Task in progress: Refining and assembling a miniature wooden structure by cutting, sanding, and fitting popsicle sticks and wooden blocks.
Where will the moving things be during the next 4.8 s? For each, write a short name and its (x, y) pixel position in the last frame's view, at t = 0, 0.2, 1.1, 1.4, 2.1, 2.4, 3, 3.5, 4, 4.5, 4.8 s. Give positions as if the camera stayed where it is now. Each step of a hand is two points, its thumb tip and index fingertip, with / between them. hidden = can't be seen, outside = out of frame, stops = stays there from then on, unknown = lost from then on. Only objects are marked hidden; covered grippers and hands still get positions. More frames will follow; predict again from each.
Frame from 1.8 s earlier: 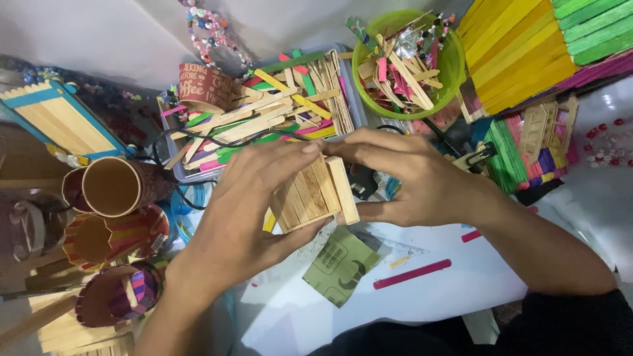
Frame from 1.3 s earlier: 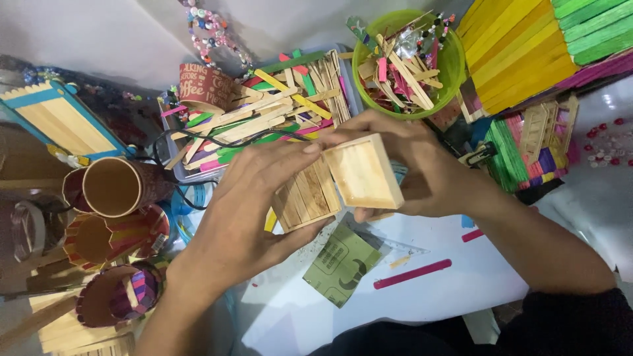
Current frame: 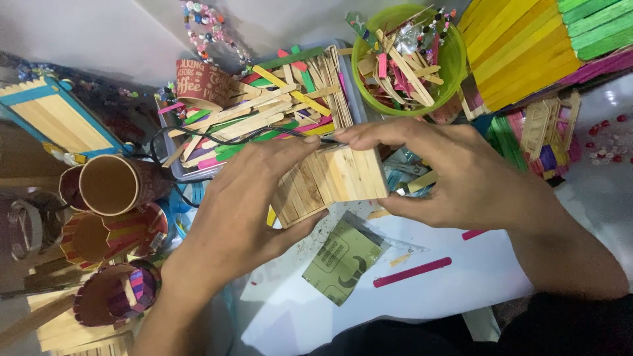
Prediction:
popsicle stick tower with square platform: (300, 192) (301, 193) (306, 196) (304, 198) (304, 196) (303, 195) (304, 195) (290, 197) (286, 195) (290, 199) (295, 199)
small square popsicle stick tray: (355, 174) (357, 175) (360, 179) (358, 180) (357, 183) (355, 181) (354, 180) (352, 183) (350, 182) (352, 187) (353, 187)
left hand: (325, 216)/(312, 145) (328, 217)/(313, 148) (344, 211)/(325, 158) (342, 212)/(311, 175) (336, 210)/(303, 177) (337, 209)/(305, 175) (339, 208)/(311, 163) (335, 222)/(299, 166) (325, 250)/(305, 161) (329, 254)/(316, 166) (335, 247)/(316, 168)
right hand: (373, 200)/(358, 143) (375, 201)/(355, 146) (356, 212)/(338, 147) (356, 216)/(342, 144) (358, 218)/(344, 149) (357, 217)/(343, 147) (356, 216)/(342, 146) (351, 220)/(341, 147) (353, 224)/(342, 143) (351, 230)/(342, 152) (352, 230)/(343, 154)

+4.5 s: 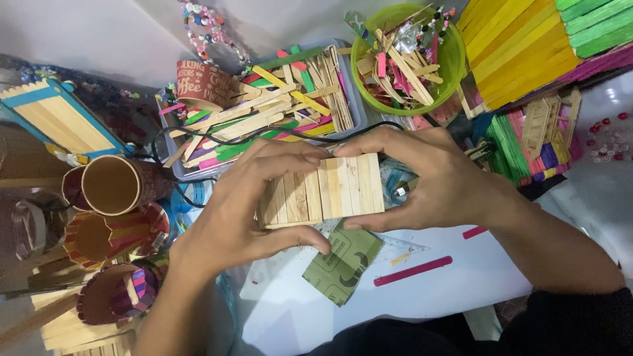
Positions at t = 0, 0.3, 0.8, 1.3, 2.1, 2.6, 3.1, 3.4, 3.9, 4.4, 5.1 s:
popsicle stick tower with square platform: (290, 198) (294, 198) (298, 204) (297, 202) (297, 203) (297, 206) (295, 207) (295, 205) (295, 206) (302, 207) (309, 215)
small square popsicle stick tray: (351, 186) (352, 186) (354, 191) (359, 205) (359, 208) (357, 209) (355, 205) (355, 204) (356, 205) (383, 195) (376, 187)
left hand: (329, 252)/(315, 165) (334, 246)/(315, 167) (332, 229)/(317, 170) (328, 248)/(310, 160) (325, 248)/(318, 164) (327, 248)/(320, 168) (330, 243)/(332, 186) (332, 241)/(332, 188) (331, 248)/(330, 187) (323, 262)/(315, 181) (316, 257)/(325, 184)
right hand: (351, 229)/(341, 151) (352, 229)/(342, 153) (354, 232)/(343, 154) (356, 247)/(359, 167) (356, 250)/(355, 171) (353, 251)/(354, 171) (350, 249)/(350, 169) (347, 249)/(350, 165) (346, 249)/(351, 165) (371, 247)/(381, 149) (364, 237)/(375, 142)

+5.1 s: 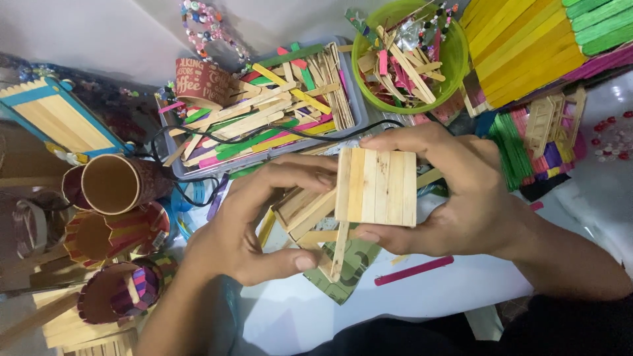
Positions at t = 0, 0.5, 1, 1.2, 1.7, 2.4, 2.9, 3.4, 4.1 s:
popsicle stick tower with square platform: (309, 216) (295, 207) (293, 207) (291, 206) (288, 208) (297, 208) (299, 210) (295, 197) (269, 194)
small square popsicle stick tray: (376, 187) (368, 204) (361, 204) (359, 201) (355, 203) (361, 200) (354, 199) (357, 195) (348, 196)
left hand: (315, 258)/(324, 184) (335, 243)/(316, 184) (339, 238)/(320, 186) (338, 240)/(303, 190) (332, 240)/(288, 201) (337, 244)/(300, 207) (341, 255)/(300, 206) (334, 230)/(332, 207) (322, 233)/(318, 217)
right hand: (364, 237)/(375, 141) (354, 245)/(362, 154) (350, 244)/(351, 160) (350, 245)/(349, 157) (351, 246)/(346, 161) (354, 238)/(348, 158) (349, 236)/(341, 162) (344, 239)/(342, 156) (348, 251)/(339, 156)

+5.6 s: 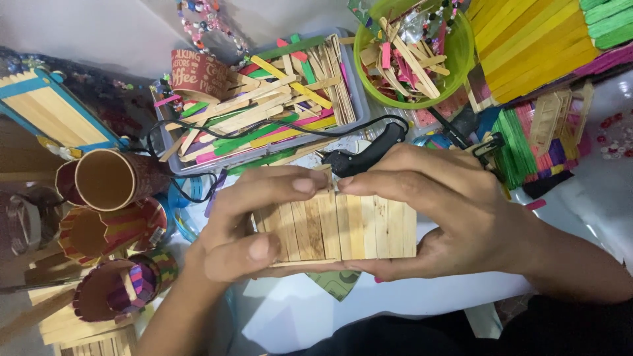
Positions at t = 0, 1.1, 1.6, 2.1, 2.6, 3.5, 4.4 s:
popsicle stick tower with square platform: (299, 229) (305, 250) (304, 238) (303, 233) (310, 220) (323, 190) (319, 185)
small square popsicle stick tray: (376, 226) (381, 247) (380, 232) (377, 227) (386, 221) (366, 211) (389, 198)
left hand: (272, 244)/(306, 192) (247, 346)/(301, 224) (251, 318)/(301, 200) (303, 281)/(270, 233) (348, 285)/(262, 223) (340, 220)/(309, 151) (347, 220)/(311, 160)
right hand: (349, 268)/(349, 180) (354, 277)/(345, 207) (340, 265)/(349, 192) (343, 262)/(346, 186) (348, 257)/(355, 176) (353, 258)/(370, 174) (373, 238)/(373, 153)

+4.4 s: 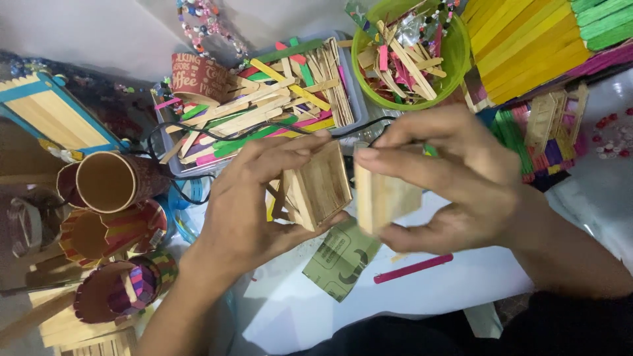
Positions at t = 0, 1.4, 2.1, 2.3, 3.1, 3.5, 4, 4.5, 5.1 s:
popsicle stick tower with square platform: (316, 185) (218, 157) (293, 168) (290, 170) (309, 195) (312, 196) (316, 200) (300, 195) (303, 197)
small square popsicle stick tray: (384, 196) (345, 250) (336, 239) stops
clear plastic triangle ruler: hidden hidden hidden (417, 204) (323, 200) (325, 202) stops
left hand: (345, 220)/(309, 160) (270, 196)/(172, 126) (317, 216)/(266, 136) (316, 206)/(265, 133) (326, 230)/(284, 188) (330, 231)/(286, 194) (330, 218)/(308, 199) (323, 226)/(274, 182) (329, 228)/(274, 184)
right hand: (370, 237)/(369, 153) (351, 277)/(337, 232) (408, 236)/(394, 221) (437, 228)/(438, 202) (333, 233)/(356, 178) (331, 229)/(356, 180) (329, 229)/(354, 187) (348, 231)/(329, 169) (350, 233)/(331, 171)

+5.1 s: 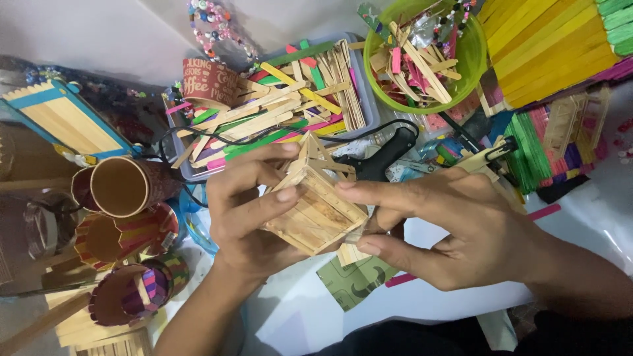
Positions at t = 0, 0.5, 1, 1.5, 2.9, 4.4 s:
popsicle stick tower with square platform: (316, 208) (316, 207) (316, 207) (316, 209) (294, 171) (292, 186)
clear plastic triangle ruler: (341, 218) (342, 217) (343, 217) (342, 218) (432, 205) (431, 229)
left hand: (342, 238)/(288, 195) (338, 238)/(288, 198) (341, 241)/(288, 196) (339, 240)/(290, 197) (328, 207)/(261, 131) (219, 222)/(295, 151)
right hand: (364, 245)/(345, 182) (364, 245)/(345, 184) (366, 246)/(345, 181) (364, 245)/(345, 184) (468, 214)/(430, 186) (436, 205)/(470, 216)

